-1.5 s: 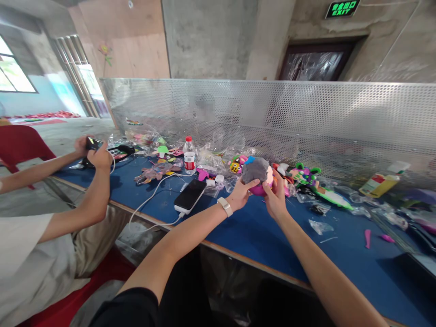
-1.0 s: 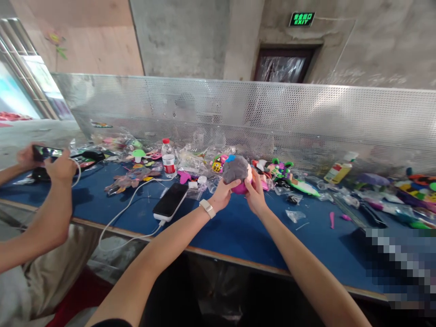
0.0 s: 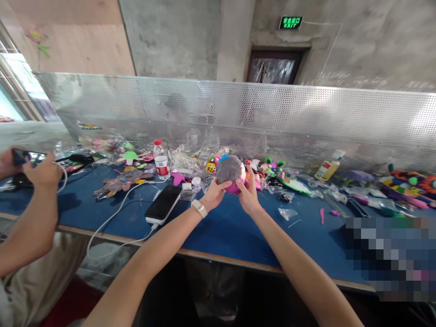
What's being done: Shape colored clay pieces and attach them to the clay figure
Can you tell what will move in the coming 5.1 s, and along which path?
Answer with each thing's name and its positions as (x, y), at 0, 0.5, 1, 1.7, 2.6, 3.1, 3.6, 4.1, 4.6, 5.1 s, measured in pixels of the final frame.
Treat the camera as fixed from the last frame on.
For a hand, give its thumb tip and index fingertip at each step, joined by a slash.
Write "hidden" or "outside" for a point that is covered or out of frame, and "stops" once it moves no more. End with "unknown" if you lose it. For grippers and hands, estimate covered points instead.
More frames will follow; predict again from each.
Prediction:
left hand: (233, 182)/(231, 173) (239, 189)/(233, 174) (238, 187)/(231, 173) (238, 184)/(230, 171) (234, 180)/(230, 170) (233, 179)/(231, 170) (233, 179)/(231, 171) (236, 182)/(231, 170) stops

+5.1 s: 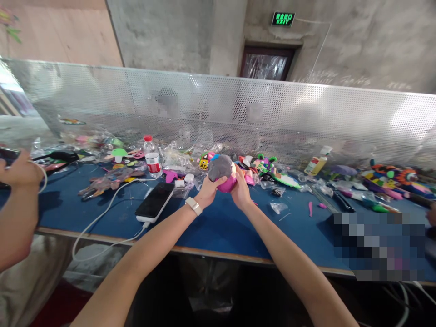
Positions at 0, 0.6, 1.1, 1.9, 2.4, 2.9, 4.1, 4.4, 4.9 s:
right hand: (235, 172)/(234, 162) (234, 171)/(229, 169) (234, 171)/(231, 170) (234, 171)/(230, 169) (235, 170)/(229, 169) (236, 170)/(231, 169) (230, 179)/(229, 168) stops

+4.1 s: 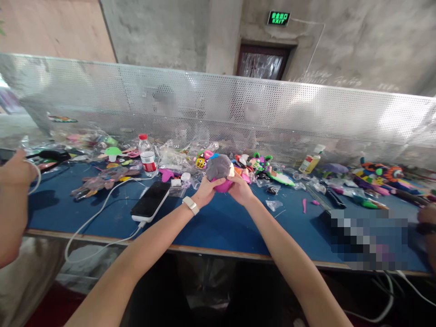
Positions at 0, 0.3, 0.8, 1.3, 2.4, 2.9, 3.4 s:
multicolored clay figure on wire mesh: (219, 173) (219, 172) (219, 170) (221, 170) (232, 172) (220, 193) (222, 196)
left hand: (227, 181)/(223, 166) (225, 179)/(223, 166) (225, 178)/(222, 165) (223, 176)/(222, 165) (230, 185)/(227, 168) (213, 167)/(217, 167) (219, 171)/(223, 177)
right hand: (226, 177)/(225, 166) (226, 177)/(225, 166) (226, 176)/(228, 160) (227, 174)/(228, 160) (228, 172)/(237, 163) (225, 183)/(218, 176) (221, 185)/(218, 177)

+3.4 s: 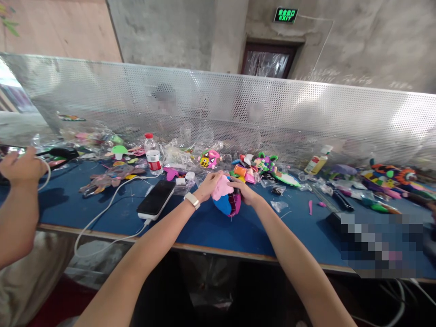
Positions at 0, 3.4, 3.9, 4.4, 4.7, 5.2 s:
multicolored clay figure on wire mesh: (227, 195) (231, 213) stops
left hand: (224, 170)/(227, 177) (232, 187)/(233, 193) (231, 187)/(232, 193) (231, 193)/(232, 197) (232, 195)/(232, 196) (228, 185)/(228, 188)

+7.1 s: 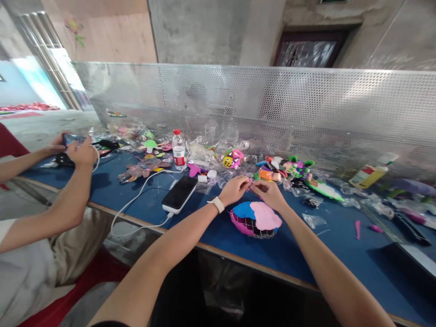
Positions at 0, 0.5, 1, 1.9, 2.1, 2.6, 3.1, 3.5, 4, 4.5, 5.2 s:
small packet of pink clay: (250, 183) (250, 188) (252, 191) (251, 189) (253, 191) (251, 190) (251, 186) (249, 189) (250, 188) (250, 187) (250, 184)
left hand: (249, 184)/(247, 189) (252, 191)/(249, 193) (255, 191)/(248, 195) (251, 185)/(247, 189) (252, 187)/(249, 190) (253, 187)/(248, 191) (251, 189)/(250, 192) (250, 190)/(248, 194) (251, 189)/(248, 192) (248, 189)/(245, 193) (251, 190)/(253, 180)
right hand: (249, 186)/(249, 189) (250, 187)/(251, 191) (251, 189)/(251, 191) (249, 195)/(249, 185) (251, 193)/(249, 188) (254, 192)/(249, 186) (249, 188)/(252, 189) (249, 188)/(249, 190) (249, 192)/(250, 190) (252, 190)/(254, 195) (256, 186)/(261, 189)

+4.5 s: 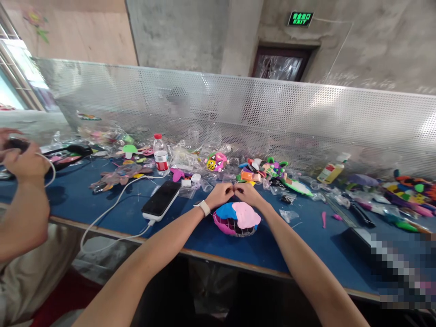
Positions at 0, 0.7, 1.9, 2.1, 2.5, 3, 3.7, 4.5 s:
left hand: (232, 190)/(229, 194) (235, 191)/(236, 181) (174, 202)/(168, 190) (173, 202)/(166, 189) (173, 201)/(166, 190) (172, 198)/(161, 181) (178, 194)/(169, 175) (244, 192)/(249, 178)
right hand: (236, 191)/(238, 195) (239, 187)/(244, 190) (240, 189)/(245, 193) (240, 189)/(245, 192) (240, 189)/(245, 192) (241, 189)/(245, 192) (241, 190)/(245, 193) (240, 184)/(244, 188)

